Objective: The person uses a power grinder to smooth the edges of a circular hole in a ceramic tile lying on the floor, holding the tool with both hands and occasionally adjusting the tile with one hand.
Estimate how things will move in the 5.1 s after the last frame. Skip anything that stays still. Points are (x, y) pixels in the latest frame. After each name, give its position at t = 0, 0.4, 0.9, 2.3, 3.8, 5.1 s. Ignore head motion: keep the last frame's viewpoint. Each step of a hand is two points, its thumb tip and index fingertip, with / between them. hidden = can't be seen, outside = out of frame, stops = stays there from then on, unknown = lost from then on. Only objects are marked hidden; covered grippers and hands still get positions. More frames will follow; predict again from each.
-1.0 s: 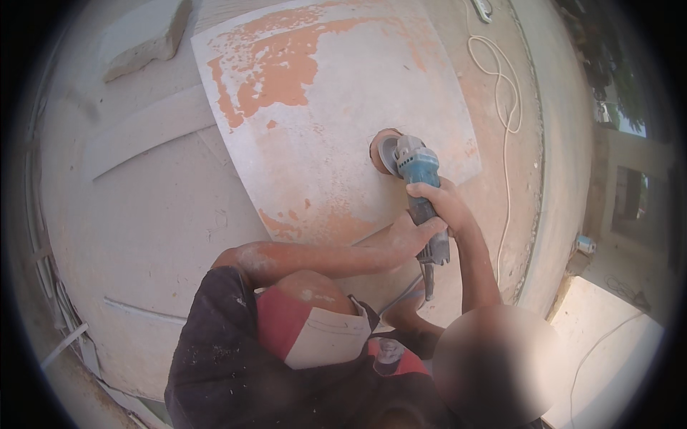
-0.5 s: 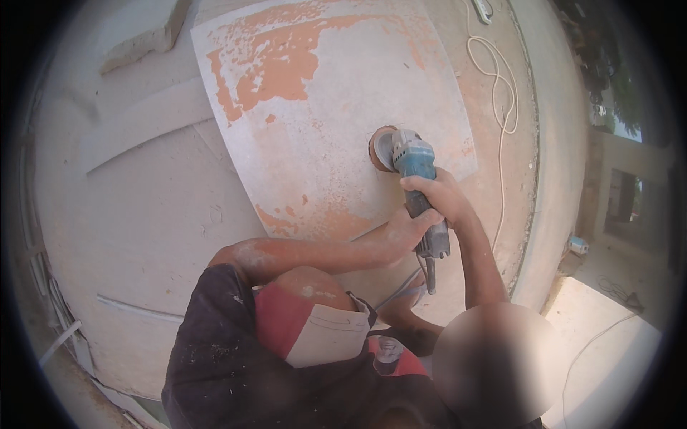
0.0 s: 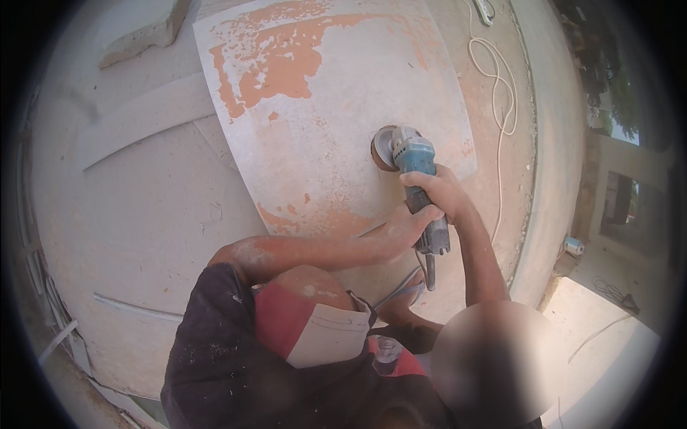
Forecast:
blue angle grinder: (418, 176) (417, 177) (419, 178) (422, 179) (525, 206) (408, 173)
white and orange ceramic tile with a circular hole: (340, 115) (340, 115) (340, 115) (340, 115) (372, 120) (365, 115)
left hand: (442, 208)/(443, 214) (443, 209)/(442, 214) (442, 212)/(442, 216) (446, 217)/(446, 218) (374, 126)/(367, 120) (396, 235)/(385, 227)
right hand: (406, 177)/(411, 182) (407, 178)/(410, 181) (409, 179)/(412, 182) (412, 183)/(416, 181) (533, 207)/(516, 196) (406, 188)/(410, 163)

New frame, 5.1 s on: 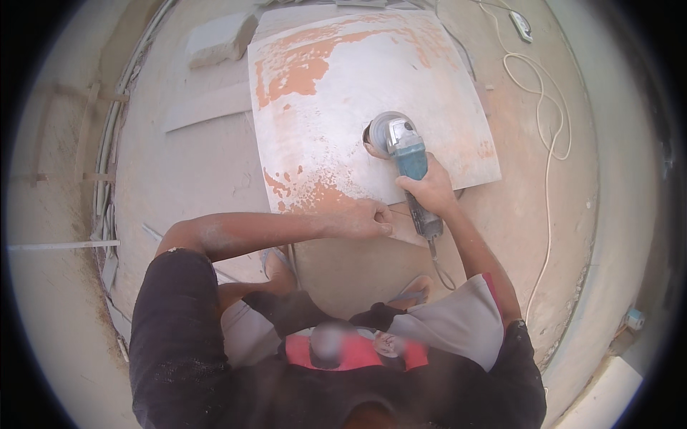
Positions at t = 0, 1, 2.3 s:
left hand: (390, 230)/(385, 223) (425, 212)/(419, 205) (425, 213)/(422, 204)

